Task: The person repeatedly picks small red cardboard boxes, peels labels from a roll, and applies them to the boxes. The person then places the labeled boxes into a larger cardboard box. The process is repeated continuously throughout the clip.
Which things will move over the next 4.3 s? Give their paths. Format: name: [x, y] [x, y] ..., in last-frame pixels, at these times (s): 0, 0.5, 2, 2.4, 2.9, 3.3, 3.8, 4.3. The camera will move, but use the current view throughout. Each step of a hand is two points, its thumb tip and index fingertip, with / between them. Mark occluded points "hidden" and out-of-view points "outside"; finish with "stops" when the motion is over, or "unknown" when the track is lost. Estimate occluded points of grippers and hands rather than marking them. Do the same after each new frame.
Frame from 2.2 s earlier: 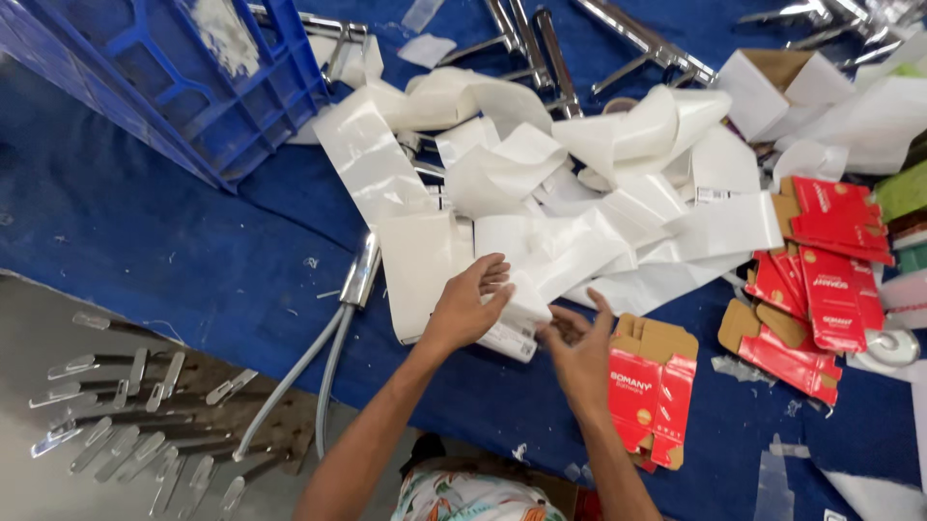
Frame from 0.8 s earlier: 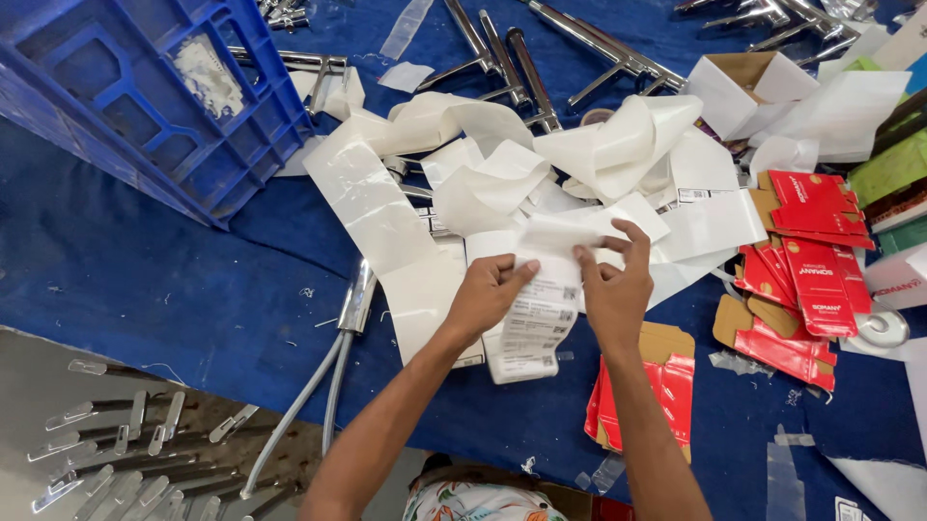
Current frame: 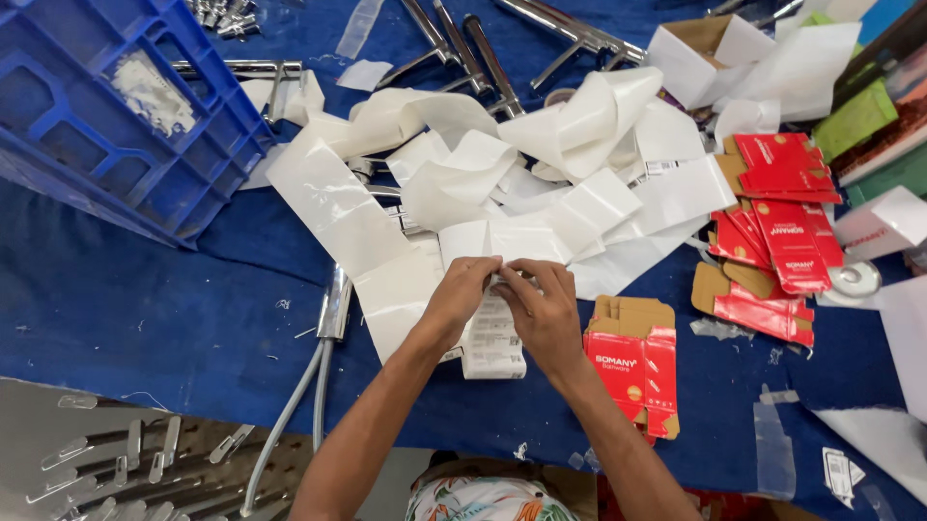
white strip of QR code labels: [494, 326] [488, 287] [484, 296] stops
flat red Somany box: [632, 368] [632, 368] [632, 368] [632, 368] [632, 368] [632, 368] [623, 386] [624, 378]
white QR code label: [500, 285] [631, 335] [644, 385] stops
small white label: hidden hidden [430, 356] [423, 346] [426, 346] [452, 361] [699, 355] [647, 349]
left hand: [495, 258]/[507, 283] [465, 222]/[426, 200] [399, 347]/[370, 333] [406, 316]/[411, 311] [412, 321]/[417, 322] [394, 297]/[351, 283] [673, 388]/[667, 346] [651, 383]/[665, 366]
right hand: [502, 291]/[505, 272] [629, 330]/[644, 315] [442, 360]/[438, 325] [427, 357]/[423, 336] [426, 353]/[427, 337] [487, 372]/[477, 360] [701, 350]/[714, 330] [631, 341]/[659, 317]

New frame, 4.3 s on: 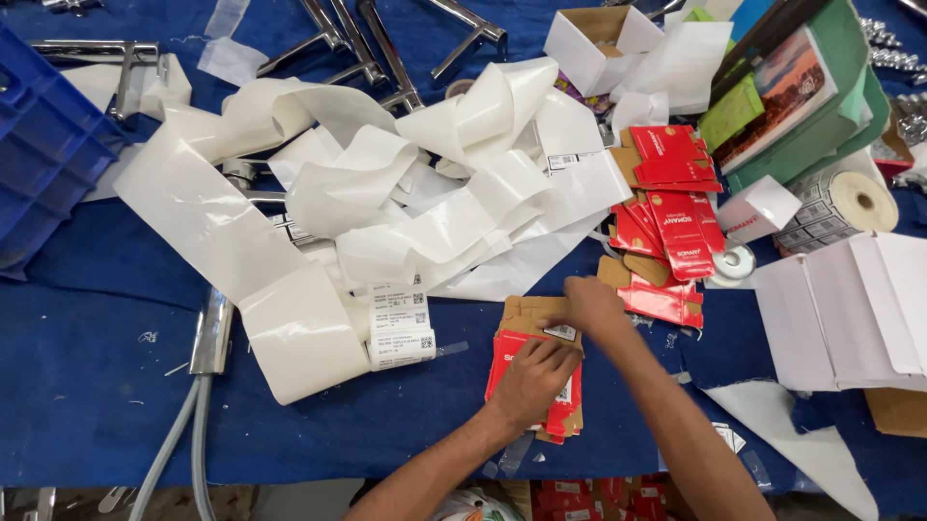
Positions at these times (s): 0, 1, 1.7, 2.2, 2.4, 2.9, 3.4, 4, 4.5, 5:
cream glossy strip of small labels: [303, 334] [303, 334] [303, 334] [303, 334] [291, 337] [294, 311] [289, 342] stops
flat red Somany box: [539, 369] outside hidden hidden hidden hidden hidden hidden hidden hidden
flat red Somany box: hidden [565, 357] [553, 359] [541, 372] [534, 371] [534, 371] [534, 371] [534, 372] [515, 373] [521, 379]
white QR code label: [565, 388] outside hidden hidden hidden hidden hidden hidden hidden hidden
small white label: [561, 331] outside hidden hidden hidden hidden hidden hidden hidden hidden
small white label: hidden hidden hidden hidden hidden [232, 411] [545, 347] [547, 324] stops
left hand: [563, 371]/[574, 352] [507, 395]/[505, 380] [508, 389]/[492, 363] [427, 395]/[412, 374] [309, 392]/[261, 383] [273, 349]/[295, 367] [497, 372]/[493, 343] [559, 380]/[573, 356] [547, 371]/[556, 350] [382, 322]/[355, 287]
right hand: [545, 326]/[568, 298] outside [566, 373]/[598, 358] [558, 381]/[586, 365] [432, 389]/[440, 366] [286, 391]/[265, 374] [558, 345]/[570, 300] [552, 323]/[566, 302] [570, 331]/[580, 304] [429, 316]/[427, 307]

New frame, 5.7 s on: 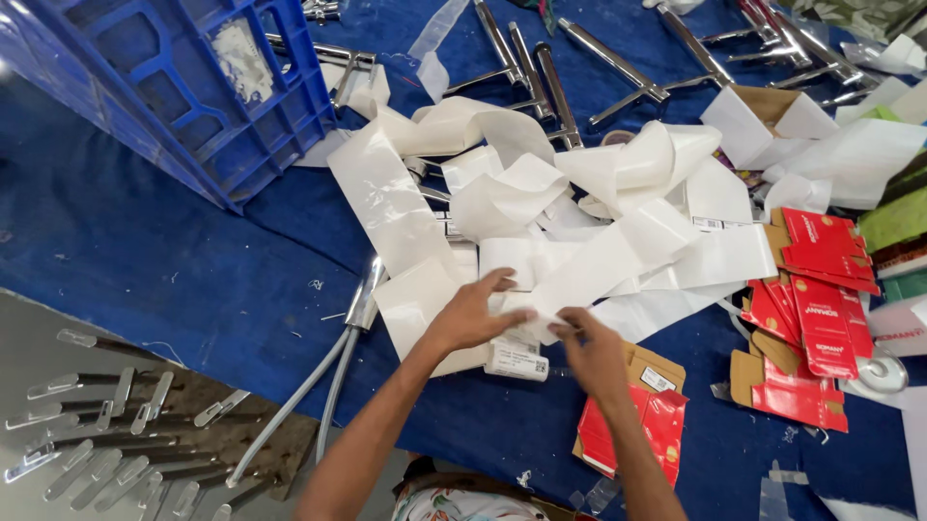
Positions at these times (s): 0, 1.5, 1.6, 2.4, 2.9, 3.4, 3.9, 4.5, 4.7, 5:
white strip of QR code labels: [520, 340] [515, 331] [508, 322] [545, 318] [545, 318] [545, 318] [545, 318] [530, 328] [510, 331] [505, 340]
flat red Somany box: [640, 415] [640, 415] [640, 415] [652, 406] [656, 415] [695, 440] outside hidden hidden hidden
small white label: [658, 379] [658, 379] [658, 379] [658, 379] [658, 379] [732, 421] outside hidden hidden hidden
white QR code label: hidden [528, 334] [552, 355] [658, 439] [663, 439] [704, 465] hidden hidden hidden hidden
left hand: [527, 308]/[514, 275] [530, 266]/[525, 266] [506, 247]/[493, 238] [635, 429]/[645, 400] [635, 427]/[644, 392] [663, 429]/[677, 388] [584, 360]/[580, 342] [527, 270]/[521, 282] [520, 279]/[515, 294] [499, 295]/[496, 295]
right hand: [554, 322]/[561, 311] [538, 342]/[539, 332] [563, 358]/[568, 344] [652, 410]/[695, 419] [647, 481]/[693, 457] [703, 466]/[725, 461] outside [711, 438]/[721, 416] [524, 327]/[530, 304] [523, 335]/[525, 319]

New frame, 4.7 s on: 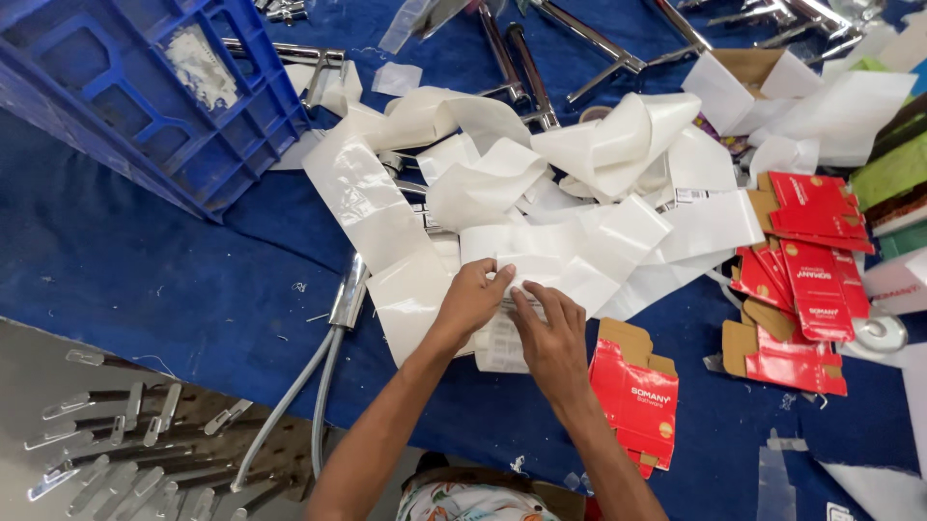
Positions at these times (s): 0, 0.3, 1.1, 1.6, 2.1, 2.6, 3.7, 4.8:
white strip of QR code labels: [503, 321] [501, 330] [522, 329] stops
flat red Somany box: [634, 398] [634, 398] [634, 398] [659, 398] [650, 402] [653, 398] [613, 397] [651, 404]
white QR code label: [511, 294] [511, 308] [694, 427] [635, 385] [629, 398] [624, 389] stops
small white label: hidden hidden hidden hidden hidden hidden [447, 343] [685, 355]
left hand: [511, 268]/[509, 283] [495, 285]/[492, 285] [592, 373]/[594, 338] [610, 382]/[620, 356] [602, 385]/[621, 357] [601, 389]/[616, 363] [407, 315]/[413, 307] [644, 389]/[633, 339]
right hand: [515, 317]/[519, 294] [516, 325]/[516, 308] [693, 420]/[713, 406] [637, 378]/[649, 382] [626, 376]/[661, 378] [627, 432]/[664, 383] [462, 356]/[465, 327] [684, 358]/[699, 335]

